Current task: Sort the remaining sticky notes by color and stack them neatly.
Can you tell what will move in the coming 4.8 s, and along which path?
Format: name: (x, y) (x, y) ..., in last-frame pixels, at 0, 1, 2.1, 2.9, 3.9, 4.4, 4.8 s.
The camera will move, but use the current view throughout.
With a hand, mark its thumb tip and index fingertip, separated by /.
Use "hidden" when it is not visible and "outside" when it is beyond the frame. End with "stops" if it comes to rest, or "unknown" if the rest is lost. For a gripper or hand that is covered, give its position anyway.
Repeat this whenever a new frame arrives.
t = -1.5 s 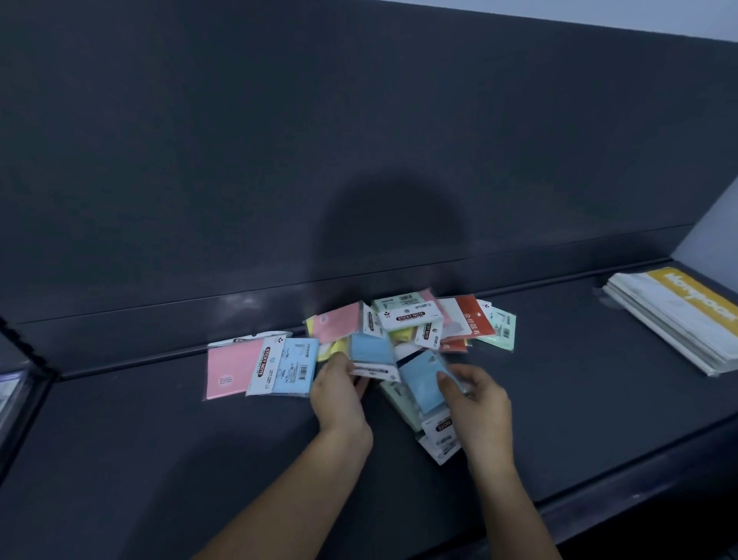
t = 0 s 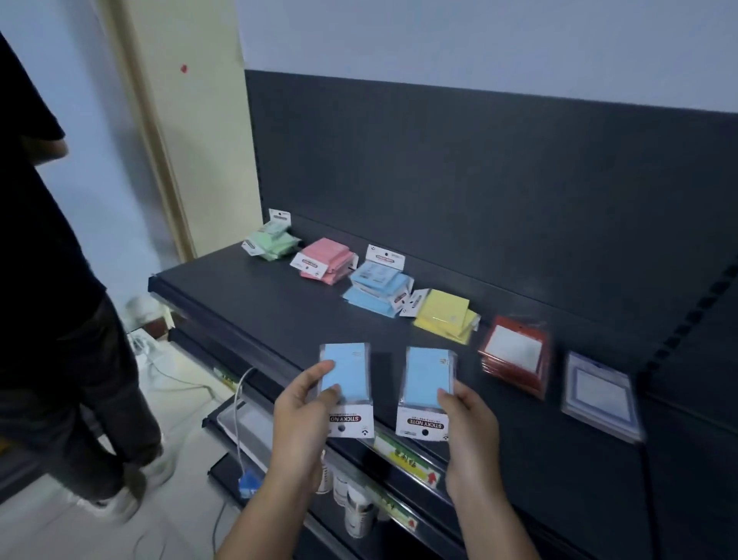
small blue sticky note pack: (347, 387) (371, 266) (372, 273) stops
small blue sticky note pack: (427, 390) (392, 283) stops
left hand: (336, 386)/(336, 361) (369, 268)/(371, 256) (499, 386)/(516, 354) outside outside outside outside
right hand: (438, 396)/(435, 382) (397, 281)/(402, 275) (579, 432)/(594, 427) outside outside outside outside

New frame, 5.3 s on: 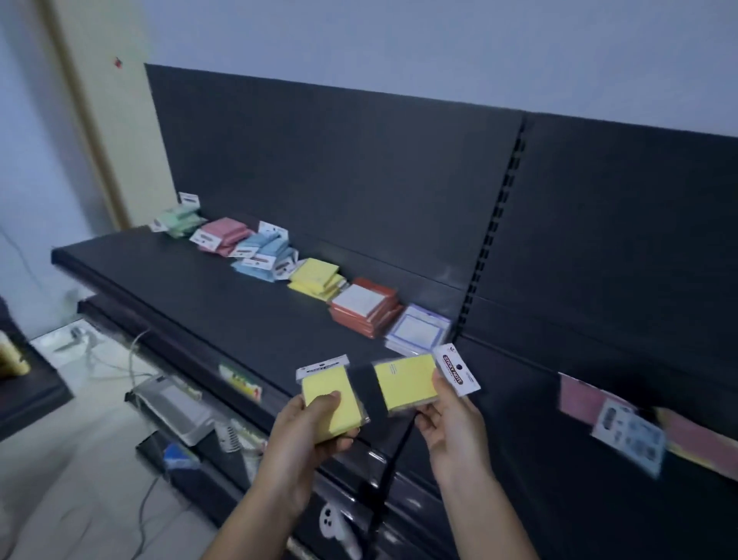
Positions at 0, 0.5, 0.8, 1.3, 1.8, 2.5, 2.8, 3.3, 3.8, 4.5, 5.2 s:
small yellow sticky note pack: (330, 398) (250, 354) (262, 288) (298, 254) (299, 250) (297, 248) hidden hidden hidden hidden hidden
small yellow sticky note pack: (417, 380) (318, 334) (316, 290) (322, 254) (319, 261) stops
green sticky note pack with white header: outside outside outside outside outside outside outside outside outside outside (693, 535)
small pink sticky note pack: (703, 442) (703, 442) (703, 442) (703, 442) (703, 442) (703, 442) (703, 442) (703, 442) (703, 442) (697, 442) (644, 455)
large blue sticky note pack: (630, 436) (630, 436) (630, 436) (630, 436) (630, 436) (630, 436) (630, 436) (630, 436) (630, 436) (630, 436) (603, 433)
left hand: (339, 396)/(340, 392) (249, 363)/(258, 351) (262, 299)/(270, 285) (296, 261)/(299, 249) (300, 270)/(310, 263) (388, 325)/(401, 314) (511, 434)/(530, 420) outside/(709, 558) outside outside (666, 446)/(637, 402)
right hand: (427, 375)/(422, 371) (331, 328)/(334, 323) (323, 296)/(329, 280) (331, 253)/(338, 247) (333, 262)/(341, 259) (410, 339)/(408, 325) (545, 511)/(542, 494) outside outside outside outside

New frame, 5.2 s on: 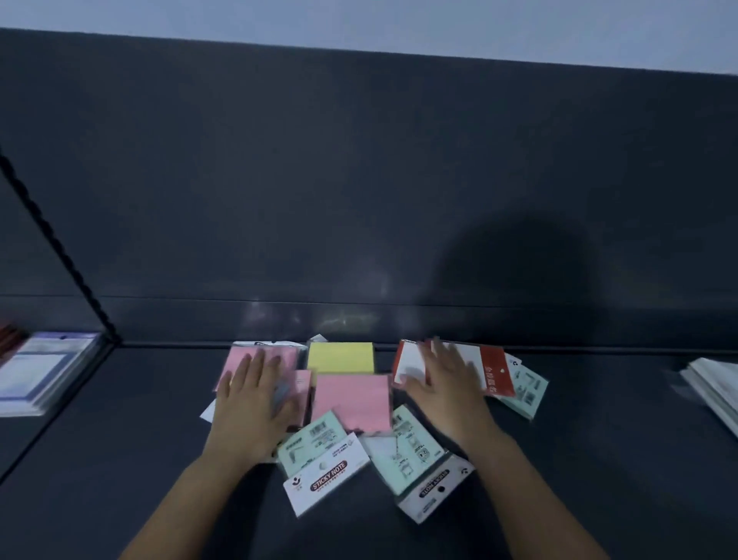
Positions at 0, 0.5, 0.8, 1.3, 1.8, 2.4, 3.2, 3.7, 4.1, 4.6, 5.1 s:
green sticky note pack with white header: (321, 460) (308, 486) (311, 489) (278, 513) (281, 501) (299, 459) (299, 453) (151, 496) outside outside outside
green sticky note pack: (524, 388) (524, 388) (524, 388) (524, 388) (524, 388) (537, 388) (529, 380) (307, 455) outside outside outside
small pink sticky note pack: (294, 398) (269, 436) (255, 440) (226, 448) (235, 432) stops
red and white note pack: (452, 368) (422, 381) (422, 381) (442, 392) (463, 397) stops
red and white note pack: hidden (431, 438) (439, 451) (472, 471) (505, 491) stops
large blue sticky note pack: (214, 411) (177, 453) (149, 457) stops
left hand: (292, 387)/(275, 351) (278, 420)/(252, 377) (325, 438)/(308, 374) (315, 475)/(297, 392) (310, 494)/(306, 428) (309, 408)/(308, 406) (309, 441)/(292, 444) (146, 499)/(156, 487) outside outside outside
right hand: (400, 374)/(417, 333) (399, 435)/(407, 401) (426, 419)/(442, 377) (399, 441)/(422, 383) (480, 427)/(471, 404) (518, 408)/(546, 377) (537, 376)/(539, 353) (325, 477)/(305, 442) outside/(8, 549) outside outside

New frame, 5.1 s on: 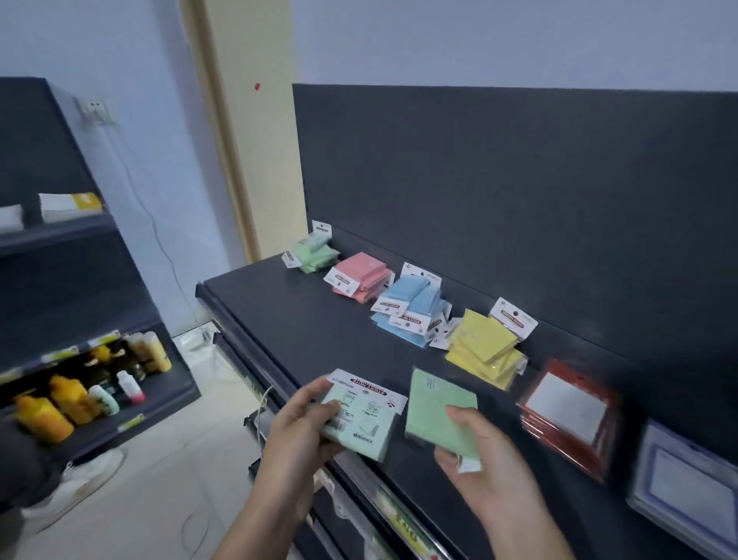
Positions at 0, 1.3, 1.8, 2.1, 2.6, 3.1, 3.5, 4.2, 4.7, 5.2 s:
green sticky note pack with white header: (362, 413) (305, 241) hidden hidden hidden hidden hidden hidden hidden hidden
green sticky note pack: (443, 415) (323, 236) (320, 237) (313, 244) stops
left hand: (333, 406)/(340, 385) (299, 231)/(308, 238) (319, 233)/(319, 227) (394, 297)/(409, 284) outside outside outside outside outside outside
right hand: (441, 412)/(443, 402) (314, 238)/(334, 234) (321, 230)/(336, 225) (400, 294)/(404, 281) unknown

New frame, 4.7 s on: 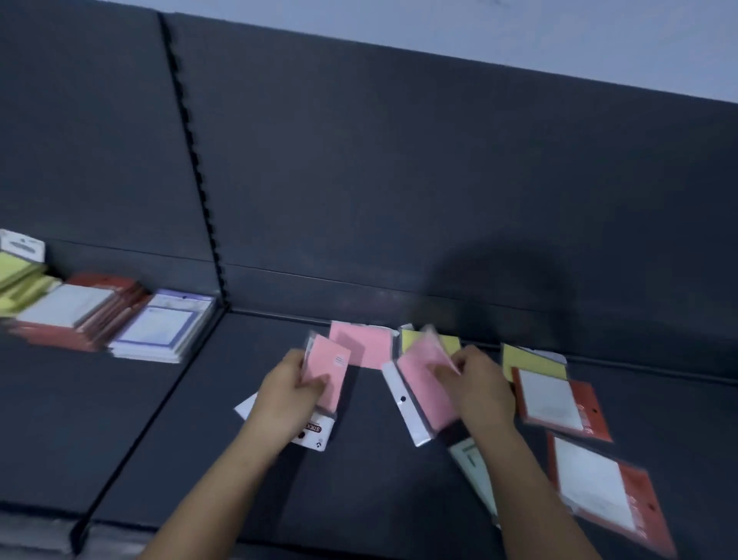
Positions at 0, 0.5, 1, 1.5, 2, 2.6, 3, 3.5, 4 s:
small pink sticky note pack: (322, 384) (1, 474) outside outside outside outside outside outside outside
large pink sticky note pack: (424, 387) (134, 412) outside outside outside outside outside outside hidden
left hand: (319, 375)/(317, 373) outside/(2, 457) outside outside outside outside outside outside (29, 478)/(77, 441)
right hand: (437, 362)/(450, 366) (167, 389)/(163, 384) outside outside outside outside outside outside outside

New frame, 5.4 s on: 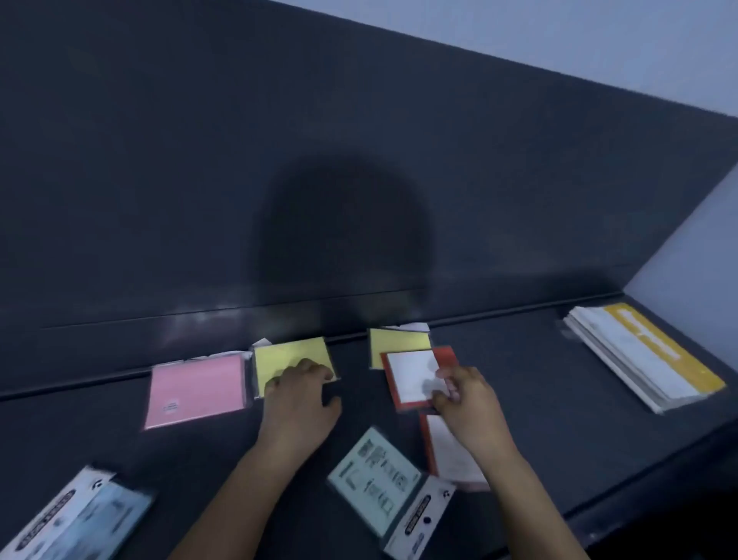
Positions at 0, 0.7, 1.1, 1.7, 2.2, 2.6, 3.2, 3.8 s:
red and white note pack: (421, 376) (414, 369) (372, 350) (287, 376) outside hidden outside outside
red and white note pack: (452, 453) (452, 453) (474, 454) (412, 361) outside hidden outside outside
left hand: (338, 386)/(335, 367) (420, 384)/(399, 326) (366, 353)/(360, 349) (268, 382)/(274, 370) outside unknown
right hand: (438, 391)/(435, 371) (441, 362)/(441, 335) (443, 453)/(441, 392) (411, 330)/(413, 317) (55, 472)/(25, 476) outside outside outside

